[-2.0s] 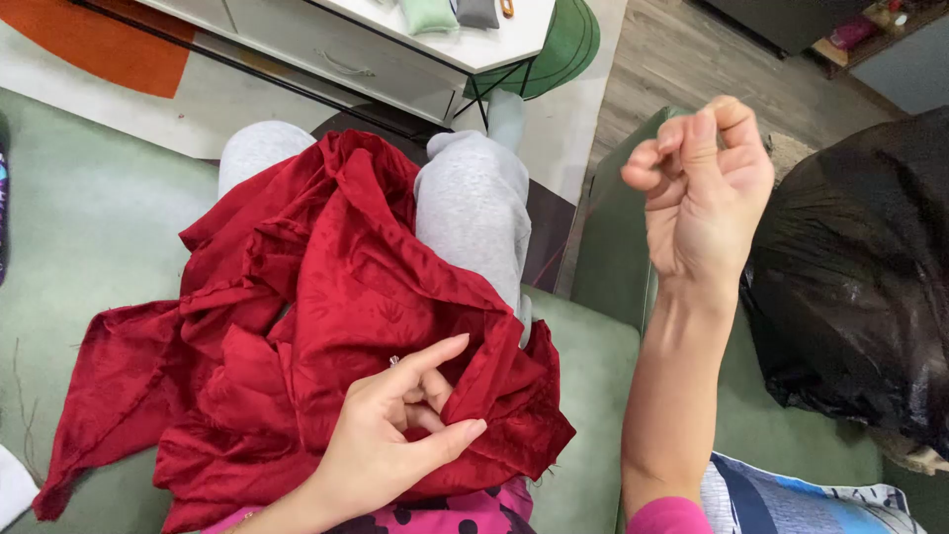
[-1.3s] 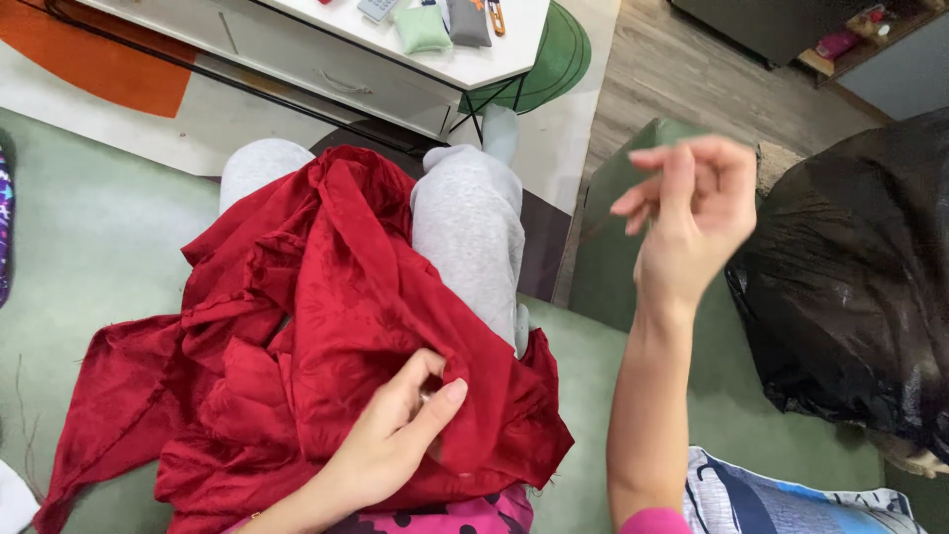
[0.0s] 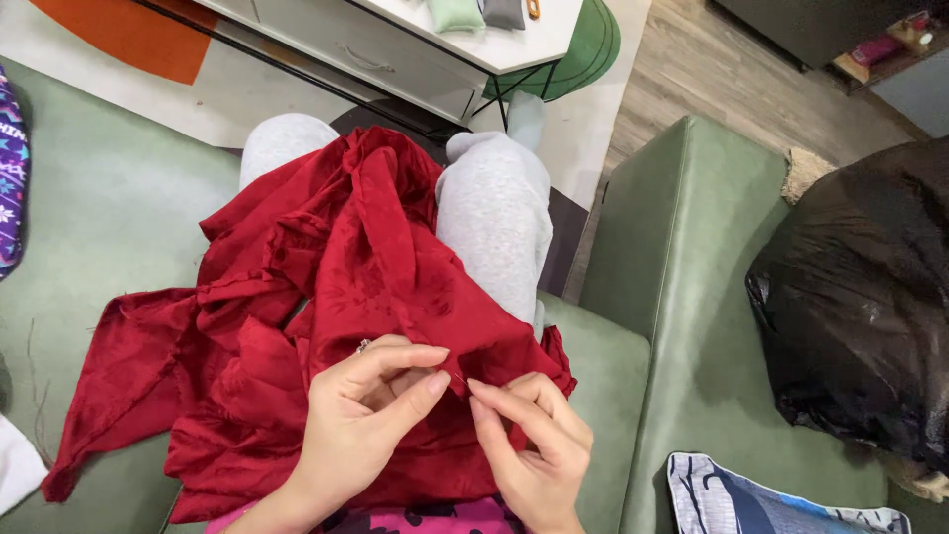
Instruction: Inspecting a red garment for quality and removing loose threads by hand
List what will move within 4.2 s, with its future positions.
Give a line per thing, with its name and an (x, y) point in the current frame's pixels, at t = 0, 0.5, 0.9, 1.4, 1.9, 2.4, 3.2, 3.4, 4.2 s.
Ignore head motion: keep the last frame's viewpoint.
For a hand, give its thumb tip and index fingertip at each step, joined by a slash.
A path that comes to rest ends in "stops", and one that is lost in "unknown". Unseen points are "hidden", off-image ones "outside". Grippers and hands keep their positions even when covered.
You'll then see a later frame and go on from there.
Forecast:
left hand: (443, 384)/(448, 357) (450, 395)/(447, 349) (451, 401)/(449, 352) (451, 404)/(447, 356) (457, 411)/(448, 348) (446, 392)/(449, 355) (452, 404)/(448, 356) (454, 409)/(456, 345) (442, 387)/(447, 345)
right hand: (474, 396)/(476, 382) (474, 401)/(471, 388) (472, 404)/(471, 394) (462, 411)/(471, 401) (467, 409)/(476, 401) (464, 408)/(471, 397) (456, 414)/(468, 408) (462, 412)/(472, 411) (464, 403)/(470, 392)

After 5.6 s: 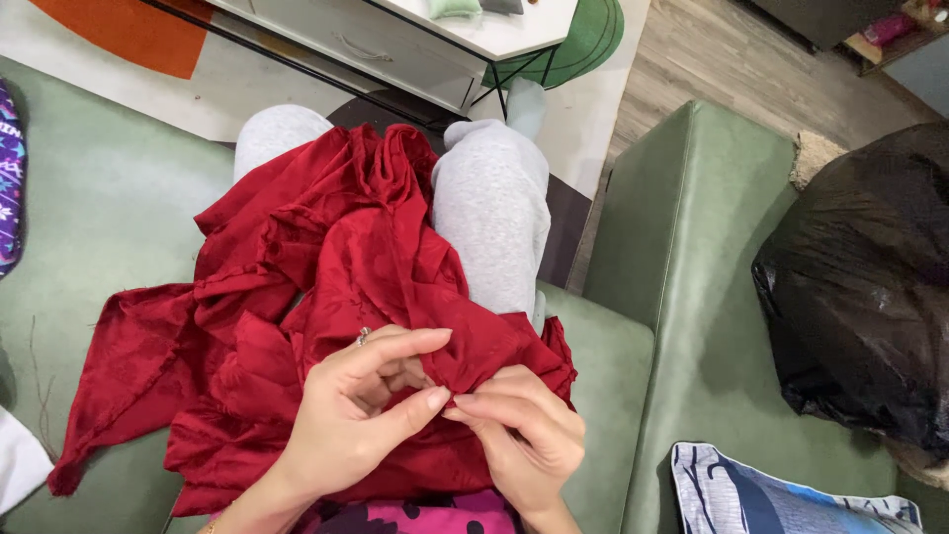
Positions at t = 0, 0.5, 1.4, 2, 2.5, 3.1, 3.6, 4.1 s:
red satin garment: (341, 314) (313, 322) (286, 342) (280, 346) (294, 330) (307, 324) (344, 339) (368, 331)
left hand: (444, 399)/(448, 337) (461, 385)/(472, 337) (483, 406)/(482, 373) (477, 386)/(439, 412) (461, 331)/(471, 320) (439, 318)/(463, 348) (400, 226)/(405, 263) (395, 242)/(420, 230)
right hand: (450, 403)/(458, 402) (450, 370)/(475, 374) (567, 323)/(570, 333) (687, 258)/(670, 272) unknown

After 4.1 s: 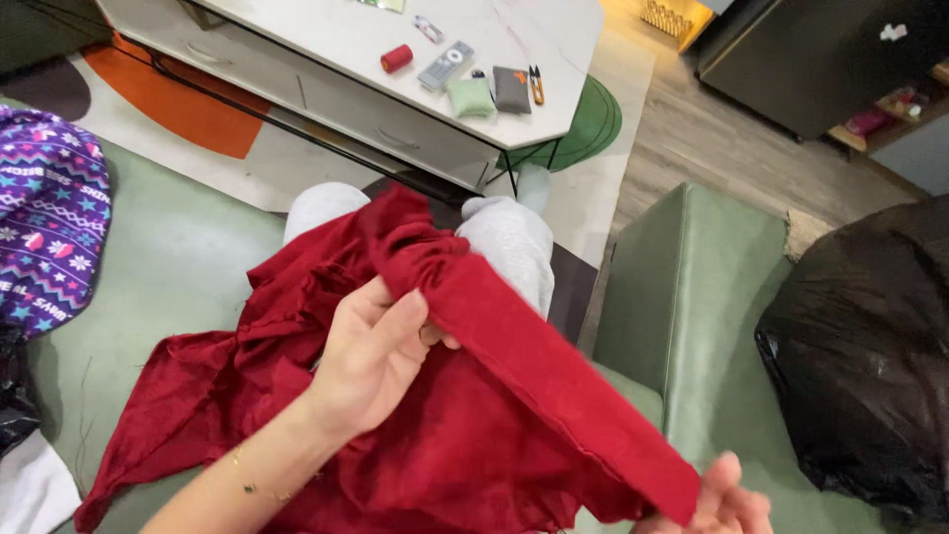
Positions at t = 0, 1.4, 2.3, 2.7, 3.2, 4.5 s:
red satin garment: (389, 378) (373, 359) (375, 357) (377, 355) (378, 354) (325, 348)
left hand: (422, 293)/(442, 285) (480, 439)/(472, 389) (480, 442)/(480, 404) (480, 443)/(483, 392) (480, 448)/(483, 389) (464, 411)/(464, 366)
right hand: (747, 522)/(749, 503) (502, 440)/(503, 425) (494, 452)/(496, 436) (493, 451)/(497, 441) (489, 447)/(496, 444) (499, 412)/(488, 399)

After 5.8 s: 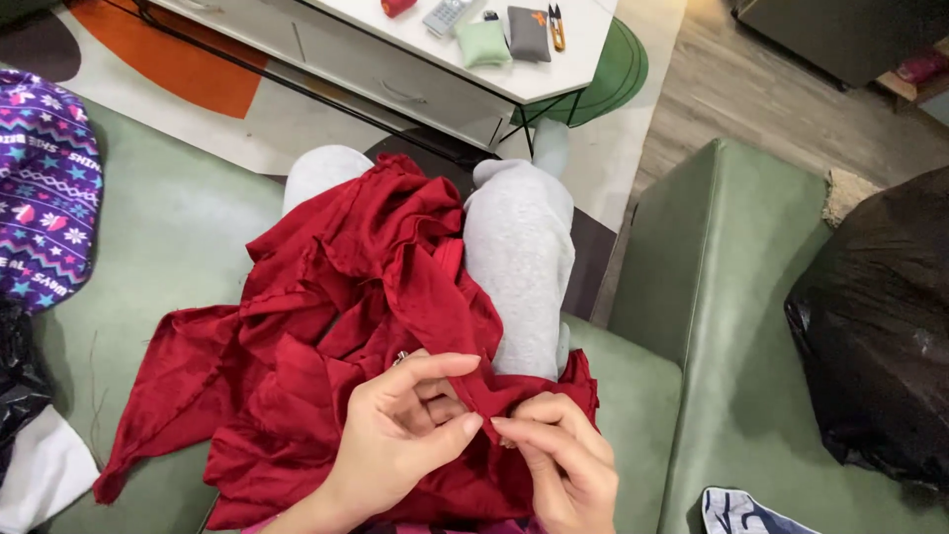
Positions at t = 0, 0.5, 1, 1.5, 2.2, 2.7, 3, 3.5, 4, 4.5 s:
left hand: (480, 423)/(476, 365) (478, 421)/(476, 367) (480, 428)/(479, 359) (479, 424)/(475, 354) (466, 410)/(465, 366) (463, 412)/(464, 364) (464, 415)/(462, 364) (469, 422)/(467, 362) stops
right hand: (517, 433)/(496, 421) (493, 442)/(492, 424) (495, 436)/(493, 430) (501, 421)/(495, 424) (497, 424)/(491, 411) (503, 423)/(489, 412) (496, 425)/(487, 413) (503, 424)/(490, 420) (488, 428)/(490, 424) (497, 430)/(494, 425)

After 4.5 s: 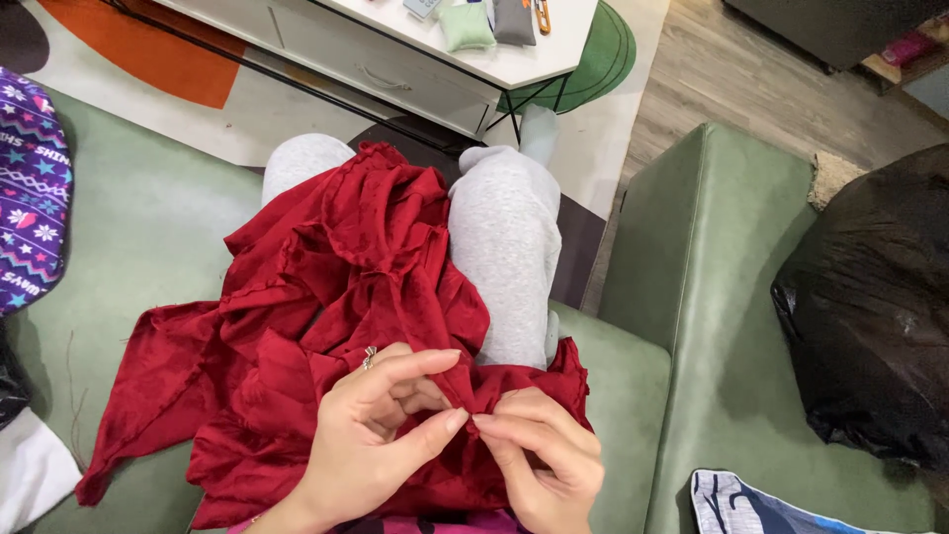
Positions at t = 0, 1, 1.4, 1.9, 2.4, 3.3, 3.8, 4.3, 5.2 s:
red satin garment: (353, 332) (351, 334) (349, 335) (338, 358) (343, 341) (334, 342) (328, 342) (331, 347) (357, 330)
left hand: (462, 421)/(453, 357) (467, 430)/(470, 365) (470, 409)/(484, 368) (477, 420)/(502, 387) (488, 448)/(489, 425) unknown
right hand: (484, 425)/(481, 420) (484, 422)/(482, 426) (477, 395)/(496, 401) (486, 407)/(489, 405) (601, 393)/(592, 400) (687, 324)/(681, 329) unknown

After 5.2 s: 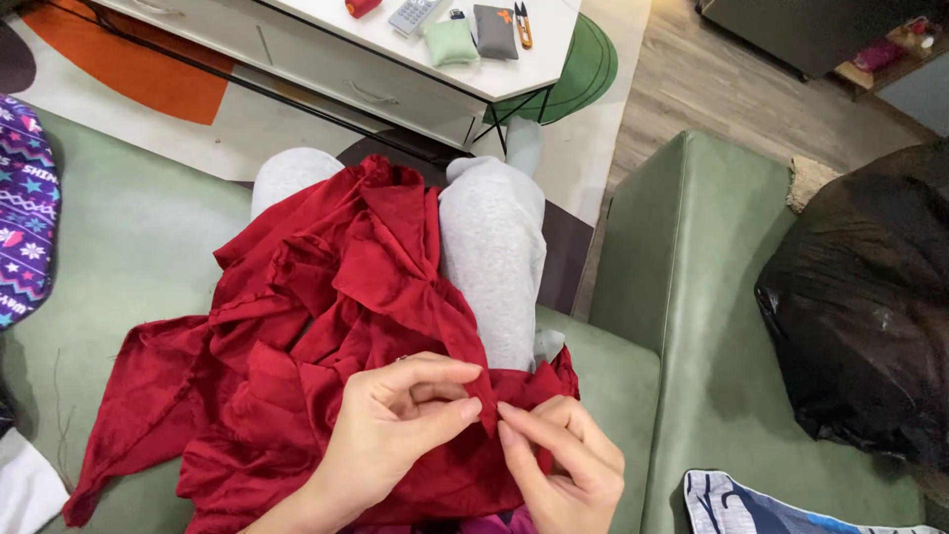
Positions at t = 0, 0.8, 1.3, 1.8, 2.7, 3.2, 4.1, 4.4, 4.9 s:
right hand: (500, 422)/(504, 403) (498, 428)/(496, 412) (491, 425)/(491, 413) (490, 426)/(492, 412) (483, 425)/(490, 423) (484, 419)/(489, 406) (473, 428)/(481, 414) stops

